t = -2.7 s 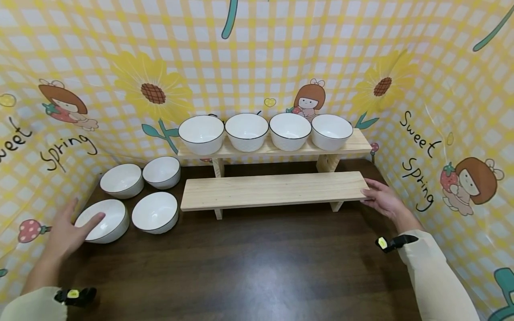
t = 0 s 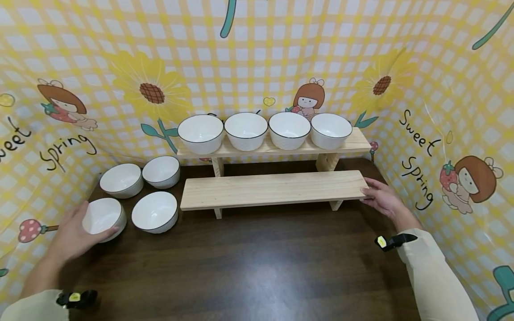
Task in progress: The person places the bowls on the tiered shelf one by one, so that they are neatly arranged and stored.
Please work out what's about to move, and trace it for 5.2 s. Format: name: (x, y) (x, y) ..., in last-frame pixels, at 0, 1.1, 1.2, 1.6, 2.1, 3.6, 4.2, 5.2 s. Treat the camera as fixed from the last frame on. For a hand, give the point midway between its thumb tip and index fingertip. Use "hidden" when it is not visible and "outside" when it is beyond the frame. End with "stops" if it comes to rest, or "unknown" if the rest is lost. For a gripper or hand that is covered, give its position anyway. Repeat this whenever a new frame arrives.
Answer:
white bowl with dark rim: (102, 219) (105, 208) (108, 207) (117, 203) (138, 198) (193, 194) (215, 191) (249, 188)
left hand: (95, 212) (101, 204) (103, 202) (112, 200) (133, 195) (190, 190) (211, 187) (242, 184)

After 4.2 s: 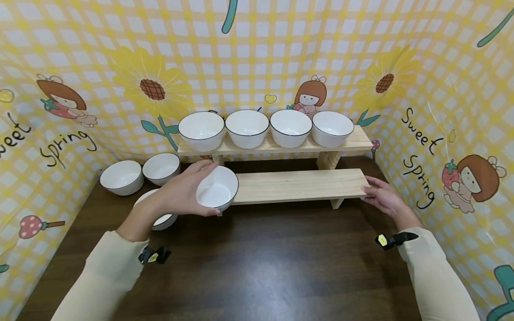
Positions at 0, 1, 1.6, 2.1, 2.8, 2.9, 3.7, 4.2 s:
white bowl with dark rim: (216, 189) (249, 186) (263, 184) (276, 182) (293, 179) (295, 179) (312, 177) (323, 175)
left hand: (211, 185) (243, 182) (256, 179) (269, 178) (285, 175) (287, 174) (303, 173) (314, 169)

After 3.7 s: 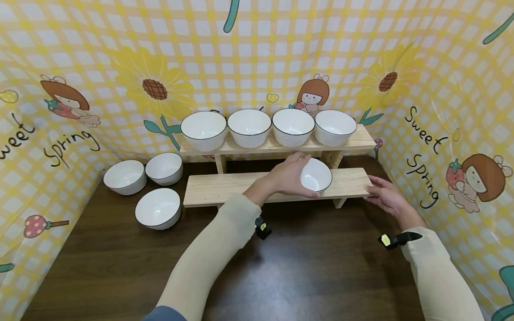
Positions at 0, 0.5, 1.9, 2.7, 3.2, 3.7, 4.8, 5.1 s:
white bowl with dark rim: (314, 177) (325, 174) (338, 176) stops
left hand: (306, 173) (316, 169) (331, 173) (331, 173) (334, 170) (330, 173) (313, 194) (302, 199)

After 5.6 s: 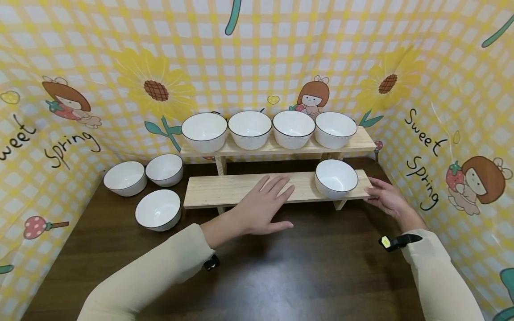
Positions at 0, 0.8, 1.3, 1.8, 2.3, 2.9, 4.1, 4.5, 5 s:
left hand: (285, 204) (255, 203) (233, 203) (213, 200) (188, 196) (163, 195) (158, 204) (157, 205) unknown

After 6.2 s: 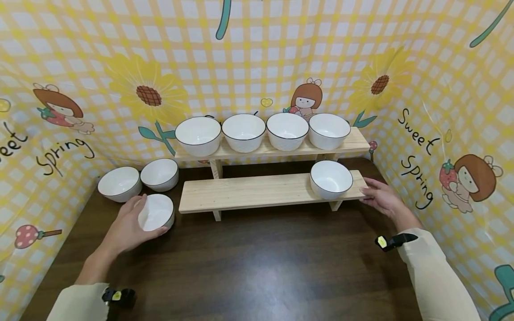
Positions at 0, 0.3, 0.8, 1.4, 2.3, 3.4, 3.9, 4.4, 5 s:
white bowl with dark rim: (153, 214) (150, 212) (145, 209) (150, 205) (171, 199) (200, 194) (213, 193) (226, 191) (241, 188)
left hand: (149, 210) (146, 209) (141, 204) (146, 201) (168, 197) (195, 191) (209, 189) (221, 187) (236, 184)

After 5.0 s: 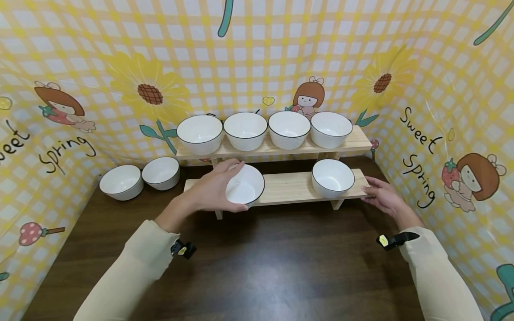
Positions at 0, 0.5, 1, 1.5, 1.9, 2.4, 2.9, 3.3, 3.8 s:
white bowl with dark rim: (243, 186) (258, 185) (276, 184) (285, 183) (289, 181) (292, 180) stops
left hand: (238, 183) (252, 181) (269, 180) (278, 180) (282, 178) (286, 177) stops

